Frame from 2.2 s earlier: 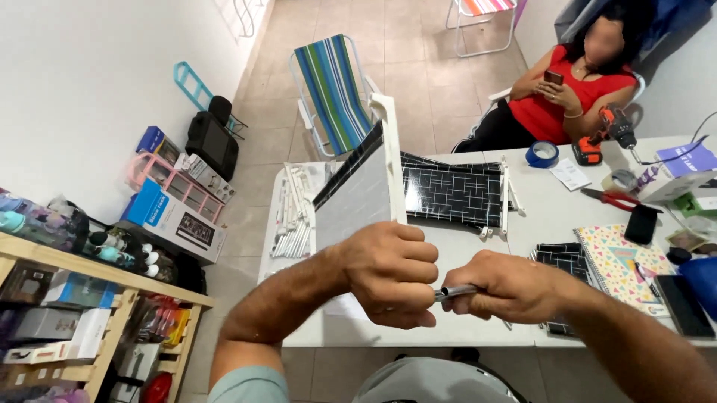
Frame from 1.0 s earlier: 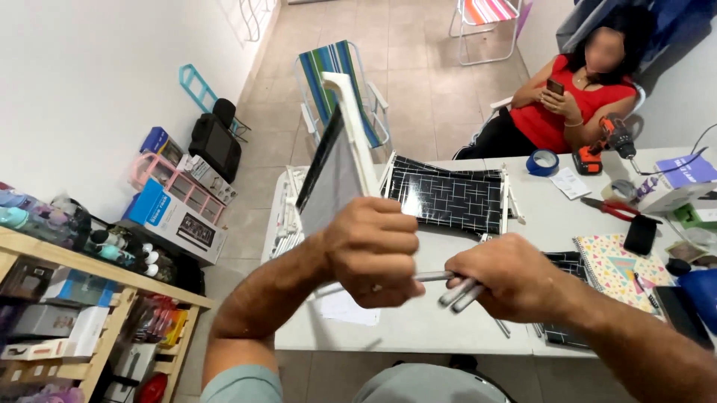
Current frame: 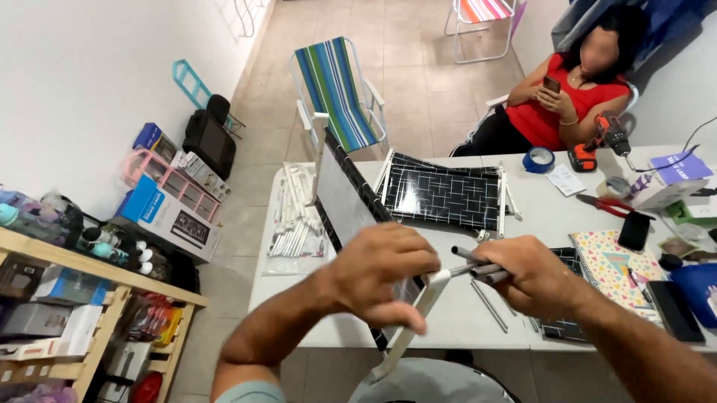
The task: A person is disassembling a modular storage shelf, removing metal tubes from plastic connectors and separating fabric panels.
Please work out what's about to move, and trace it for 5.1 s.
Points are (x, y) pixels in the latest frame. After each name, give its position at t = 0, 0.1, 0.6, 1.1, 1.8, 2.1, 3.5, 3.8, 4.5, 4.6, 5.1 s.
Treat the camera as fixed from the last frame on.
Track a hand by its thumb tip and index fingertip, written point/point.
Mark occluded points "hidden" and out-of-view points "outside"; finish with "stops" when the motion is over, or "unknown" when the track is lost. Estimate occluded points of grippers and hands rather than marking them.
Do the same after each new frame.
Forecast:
black patterned fabric shelf panel: (350, 218) (347, 229) (360, 245) (365, 223) (356, 270) (380, 270) (454, 197) (440, 203) stops
bunch of short metal tubes: (484, 269) (486, 272) (471, 271) (492, 262) (521, 308) (511, 279) (512, 288) stops
left hand: (422, 306)/(428, 263) (454, 308)/(426, 280) (443, 245)/(422, 263) (460, 236)/(436, 247) (330, 187)/(349, 212) (353, 176)/(371, 204) unknown
right hand: (479, 271)/(482, 283) (482, 268)/(485, 277) (467, 241)/(472, 233) (475, 232)/(476, 225) (514, 314)/(513, 309) (510, 295)/(510, 288) (532, 231)/(542, 231) (444, 338)/(449, 343) outside outside (587, 370)/(586, 377)

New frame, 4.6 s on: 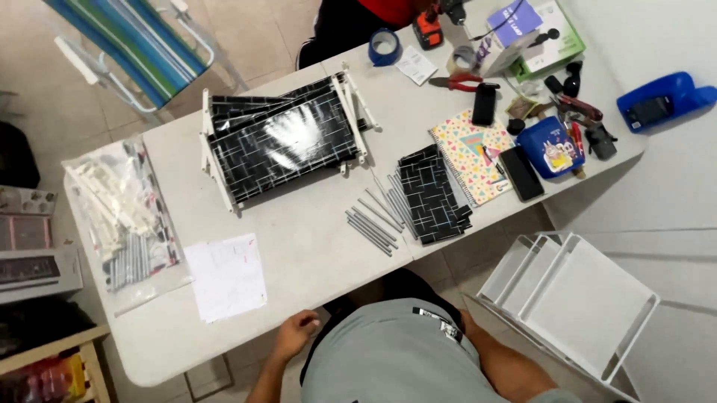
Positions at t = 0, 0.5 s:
left hand: (317, 322)/(319, 319) (418, 280)/(409, 297)
right hand: (444, 294)/(445, 299) (463, 252)/(464, 256)

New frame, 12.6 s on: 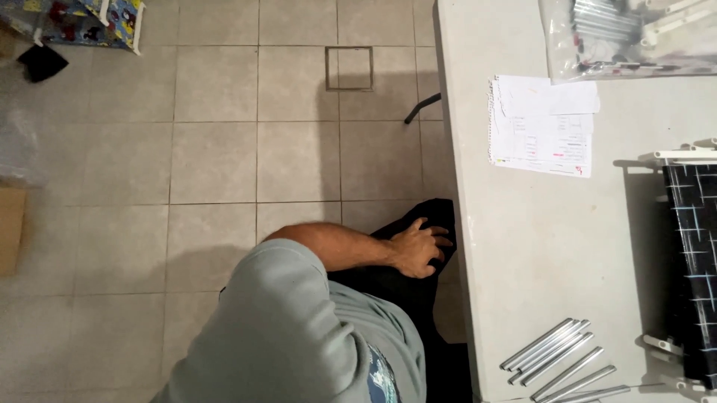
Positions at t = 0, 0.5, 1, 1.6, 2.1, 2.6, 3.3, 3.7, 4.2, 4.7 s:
white sheet of paper: (542, 125) (542, 125) (542, 125) (539, 172) outside outside stops
stack of black patterned fabric strips: hidden outside outside outside outside outside outside outside (605, 287) (553, 274)
left hand: (435, 264)/(439, 261) (456, 171)/(456, 169) (493, 102)/(489, 65) (463, 162)/(467, 152) (533, 335)/(544, 328) (512, 334)/(513, 329) (507, 338)/(508, 336) (531, 369)/(556, 359) (532, 239)/(552, 226) (513, 245)/(532, 214)

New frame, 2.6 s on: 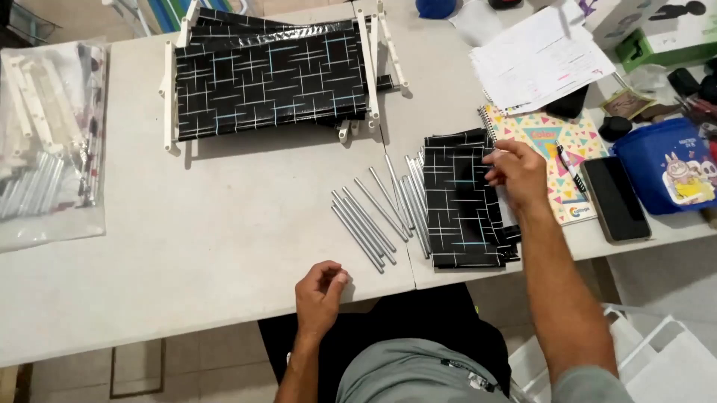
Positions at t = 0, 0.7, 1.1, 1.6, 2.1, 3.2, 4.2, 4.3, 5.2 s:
black patterned fabric shelf panel: (271, 84) (271, 84) (271, 84) (271, 84) (271, 84) (271, 84) (270, 85) (261, 100) outside
stack of black patterned fabric strips: (464, 201) (467, 210) (438, 226) (252, 242) (265, 253) (109, 300) (91, 321) stops
white plastic connector bar: hidden hidden hidden hidden hidden hidden (372, 63) (365, 75) outside
left hand: (341, 275)/(340, 267) (347, 277)/(347, 272) (358, 276)/(353, 243) (237, 281)/(217, 272) (252, 285)/(220, 271) (141, 324)/(130, 328) (147, 349)/(121, 359) (206, 318)/(184, 316) (347, 402)/(327, 358)
right hand: (492, 159)/(494, 145) (468, 166)/(463, 151) (499, 202)/(468, 181) (308, 229)/(314, 187) (328, 231)/(332, 200) (286, 263)/(278, 228) (374, 94)/(385, 112) (368, 103)/(379, 118) outside/(373, 377)

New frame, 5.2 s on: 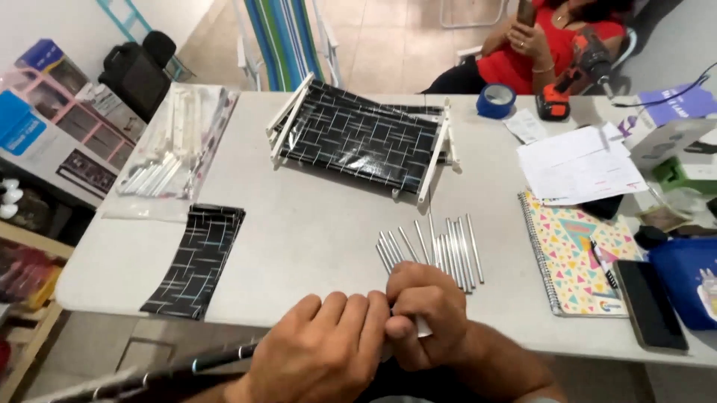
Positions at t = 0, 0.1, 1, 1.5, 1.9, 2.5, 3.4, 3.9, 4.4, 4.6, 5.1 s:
black patterned fabric shelf panel: (179, 372) (173, 359) (175, 344) (247, 286) (262, 310) (170, 385) (301, 375) (347, 371) (319, 354) (325, 364) (361, 331)
white plastic connector bar: (417, 327) (428, 334) (433, 295) (331, 239) (364, 221) (343, 364) (438, 332) (498, 266) (500, 171) (496, 161) (446, 170)
left hand: (384, 317)/(372, 295) (378, 320)/(364, 317) (367, 292)/(356, 287) (284, 147)/(286, 169) (325, 194)/(320, 175) (358, 366)/(318, 369) (387, 396)/(380, 388) (333, 371)/(305, 372) (287, 357)/(270, 353) (297, 363)/(276, 363) (312, 353)/(336, 296)
right hand: (400, 326)/(404, 310) (388, 353)/(394, 321) (406, 363)/(431, 219) (379, 373)/(384, 338) (305, 325)/(338, 306) (339, 389)/(361, 346) (389, 401)/(420, 383) (542, 215)/(549, 239) (520, 188)/(527, 191) (501, 191)/(516, 181) (432, 294)/(412, 293)

